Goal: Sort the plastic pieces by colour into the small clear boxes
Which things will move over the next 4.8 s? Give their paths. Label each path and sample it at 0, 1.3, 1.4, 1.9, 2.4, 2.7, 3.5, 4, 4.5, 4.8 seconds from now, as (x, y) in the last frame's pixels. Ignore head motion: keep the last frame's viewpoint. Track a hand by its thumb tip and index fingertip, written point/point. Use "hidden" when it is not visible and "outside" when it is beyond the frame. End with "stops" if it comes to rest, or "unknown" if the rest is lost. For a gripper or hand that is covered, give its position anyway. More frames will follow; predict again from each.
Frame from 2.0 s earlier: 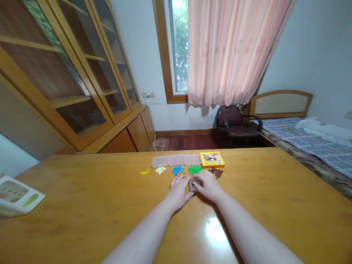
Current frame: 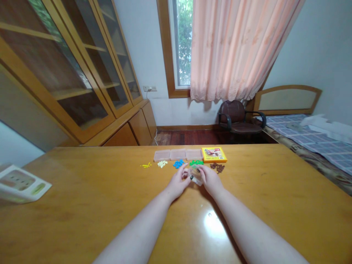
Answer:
small clear box with white label: (193, 177) (191, 175) (190, 176) (189, 173) stops
bunch of yellow plastic pieces: (146, 166) (146, 166) (146, 166) (148, 166) hidden hidden (160, 193) (175, 199) (191, 205) (193, 200)
left hand: (193, 178)/(191, 165) (190, 183)/(189, 168) (190, 182)/(188, 167) (152, 166)/(141, 160) (159, 177)/(150, 168) (163, 190)/(156, 175) (166, 195)/(168, 177) (199, 217)/(205, 198) (202, 197)/(206, 193) (191, 186)/(197, 180)
right hand: (200, 170)/(195, 168) (198, 170)/(196, 171) (197, 173)/(195, 173) (196, 175)/(194, 177) (193, 180)/(194, 181) (193, 180)/(194, 181) (193, 180)/(193, 181) (194, 176)/(191, 176) (195, 173)/(192, 178) (196, 172)/(193, 177)

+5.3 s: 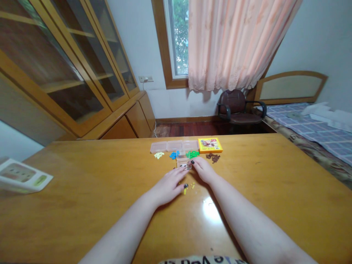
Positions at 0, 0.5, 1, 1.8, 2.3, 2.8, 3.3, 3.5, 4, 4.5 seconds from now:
bunch of yellow plastic pieces: (188, 188) (187, 184) (187, 181) (186, 177) stops
left hand: (187, 188)/(190, 173) (196, 212)/(195, 185) (186, 185)/(190, 171) (178, 180)/(178, 180) (180, 166)/(180, 166) (179, 174)/(180, 174) (178, 168)/(180, 165) (179, 171)/(183, 170) (178, 169)/(180, 167) (182, 178)/(182, 178)

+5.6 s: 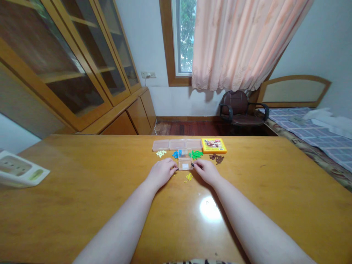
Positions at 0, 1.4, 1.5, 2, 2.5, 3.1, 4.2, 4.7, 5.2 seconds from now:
left hand: (177, 169)/(177, 169) (186, 184)/(185, 181) (185, 183)/(185, 181) (186, 181)/(185, 181) (180, 166)/(182, 161) (185, 177)/(187, 176) (184, 177)/(183, 178) (180, 165)/(182, 162) (187, 180)/(189, 180)
right hand: (193, 165)/(192, 169) (194, 165)/(193, 169) (194, 165)/(193, 168) (193, 165)/(193, 169) (192, 169)/(191, 171) (190, 181)/(188, 181) (192, 166)/(193, 167) (194, 167)/(195, 172) (193, 171)/(196, 177)

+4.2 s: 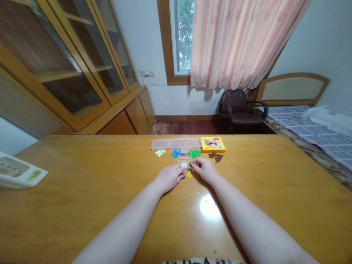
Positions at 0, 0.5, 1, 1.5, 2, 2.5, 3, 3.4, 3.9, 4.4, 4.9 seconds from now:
bunch of yellow plastic pieces: (190, 175) (190, 175) (190, 174) (187, 174) (186, 177) (187, 177) (187, 177) (186, 176) (180, 165) (184, 165) (184, 165)
left hand: (183, 176)/(182, 177) (179, 164)/(181, 161) (187, 179)/(188, 179) (184, 176)/(185, 174) (181, 176)/(185, 175) (183, 179)/(181, 178) (184, 178)/(182, 177) (183, 176)/(181, 176) (177, 161)/(178, 161) (190, 182)/(192, 181) (185, 178)/(189, 179)
right hand: (191, 165)/(192, 166) (193, 166)/(194, 171) (192, 170)/(195, 176) (192, 174)/(191, 175) (191, 174)/(190, 175) (193, 163)/(192, 164) (193, 170)/(192, 171) (195, 176)/(192, 176) (194, 176)/(193, 178) (194, 165)/(194, 166) (196, 162)/(193, 162)

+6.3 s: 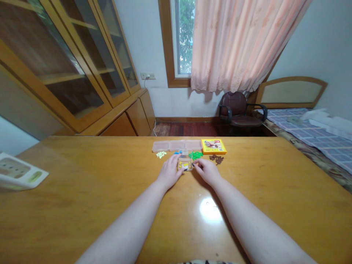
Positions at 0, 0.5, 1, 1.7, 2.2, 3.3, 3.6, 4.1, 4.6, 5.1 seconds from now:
small clear box with white label: (185, 165) (185, 165) (187, 167) (189, 167) (189, 166) (153, 146) (138, 152) stops
left hand: (183, 168)/(181, 154) (184, 173)/(178, 151) (185, 174)/(179, 151) (184, 168)/(186, 162) (186, 170)/(186, 163) (151, 151)/(151, 144) (136, 155)/(134, 150) (143, 156)/(139, 149) (141, 156)/(140, 150) (144, 154)/(142, 147)
right hand: (194, 165)/(193, 165) (196, 165)/(192, 161) (196, 162)/(197, 151) (190, 172)/(188, 161) (193, 169)/(189, 162) (192, 173)/(190, 162) (193, 170)/(191, 161) stops

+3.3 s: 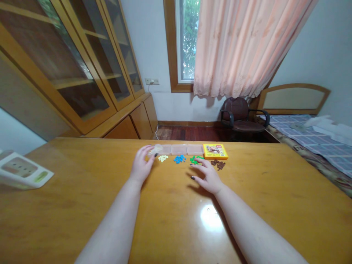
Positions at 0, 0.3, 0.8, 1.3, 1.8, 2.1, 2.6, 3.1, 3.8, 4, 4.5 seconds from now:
small clear box with white label: (156, 150) (140, 155) (140, 157) (140, 156) (140, 155) (138, 157) stops
larger clear plastic box: (164, 150) (164, 150) (164, 150) (164, 150) (164, 150) (164, 150) (163, 149) (162, 153) (162, 154) (162, 155) (164, 160)
bunch of cream plastic pieces: (163, 158) (163, 158) (163, 158) (163, 158) (163, 158) (163, 158) (163, 158) (163, 161) (165, 162) (165, 163) (165, 168)
left hand: (153, 155)/(154, 148) (138, 158)/(137, 153) (145, 159)/(142, 153) (144, 159)/(143, 153) (146, 157)/(145, 151) (164, 164)/(163, 153) (161, 163)/(161, 155) (156, 158)/(157, 153) (159, 162)/(160, 154) (160, 163)/(161, 154) (161, 175)/(163, 159)
right hand: (193, 178)/(191, 166) (195, 175)/(192, 166) (194, 173)/(193, 166) (195, 173)/(193, 165) stops

